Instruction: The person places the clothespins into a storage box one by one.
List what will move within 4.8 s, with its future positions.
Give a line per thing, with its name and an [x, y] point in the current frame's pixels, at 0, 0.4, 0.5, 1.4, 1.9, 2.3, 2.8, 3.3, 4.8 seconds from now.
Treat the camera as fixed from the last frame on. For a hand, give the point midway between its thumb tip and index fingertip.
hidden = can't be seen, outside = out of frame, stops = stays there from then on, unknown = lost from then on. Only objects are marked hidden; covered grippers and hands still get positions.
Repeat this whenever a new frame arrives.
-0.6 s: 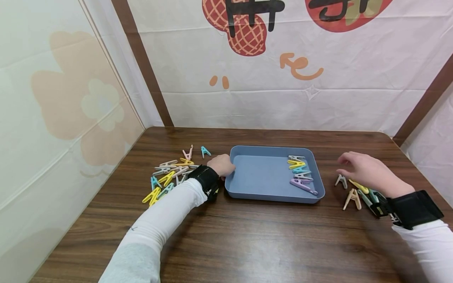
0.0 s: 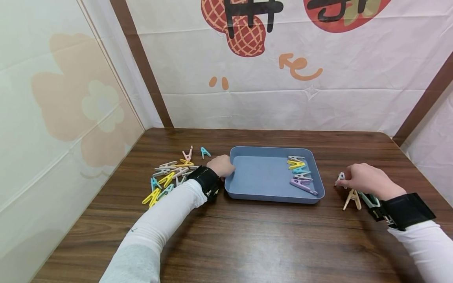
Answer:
small pale gray clothespin: [340, 178] [341, 177] [340, 176] [332, 165] [306, 173] [300, 188] [300, 194] stops
right hand: [333, 185] [331, 184] [331, 184] [328, 170] [302, 179] [297, 192] [297, 194] [303, 193] [324, 173]

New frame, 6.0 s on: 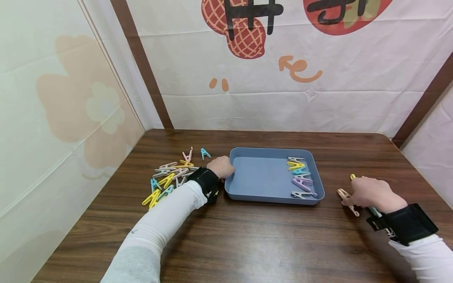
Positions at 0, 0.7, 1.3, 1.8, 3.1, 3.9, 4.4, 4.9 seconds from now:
beige clothespin: [347, 200] [334, 174] [296, 154] [281, 153] [280, 161] stops
right hand: [341, 203] [328, 178] [292, 158] [276, 156] [275, 161] [295, 150] [332, 156] [350, 177]

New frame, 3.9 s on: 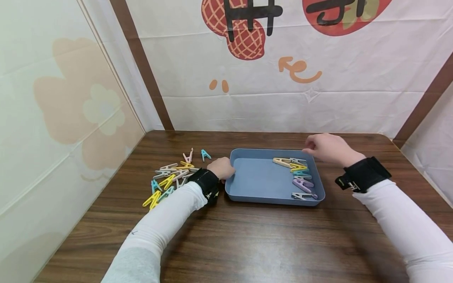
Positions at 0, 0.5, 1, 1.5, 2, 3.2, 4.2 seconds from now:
large yellow clothespin: [359, 184] [359, 184] [359, 184] [359, 186] [357, 185] [320, 158] [275, 164]
right hand: [295, 150] [332, 156] [351, 177] [345, 181] [343, 182] [304, 155] [264, 167]

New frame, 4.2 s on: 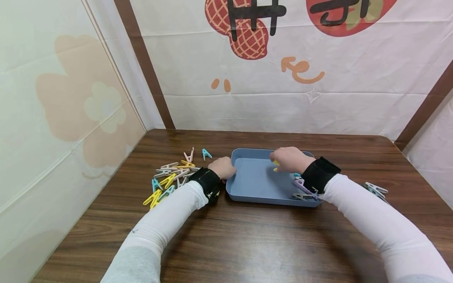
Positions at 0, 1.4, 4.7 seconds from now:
large yellow clothespin: [277, 164] [285, 168] [285, 168]
right hand: [265, 167] [284, 161] unknown

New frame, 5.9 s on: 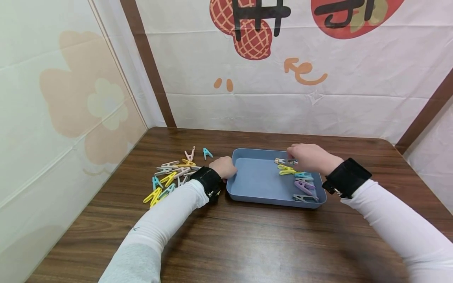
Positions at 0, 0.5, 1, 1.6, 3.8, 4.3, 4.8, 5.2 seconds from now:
gray clothespin: [290, 162] [284, 178] [286, 178] stops
dark teal clothespin: hidden hidden hidden hidden hidden [372, 179] [338, 165] [304, 167]
right hand: [283, 165] [279, 177] [280, 179] [287, 172] unknown

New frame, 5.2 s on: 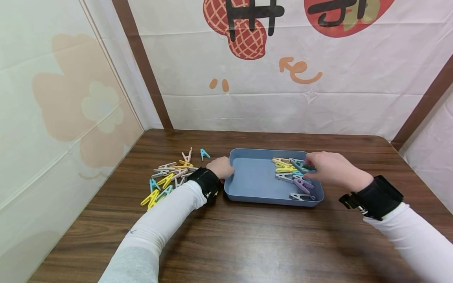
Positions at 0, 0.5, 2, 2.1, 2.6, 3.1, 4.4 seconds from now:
dark teal clothespin: [300, 166] [282, 181] [288, 194] stops
right hand: [296, 174] [278, 185] [285, 195] [285, 195] [288, 184] [332, 177] [350, 200]

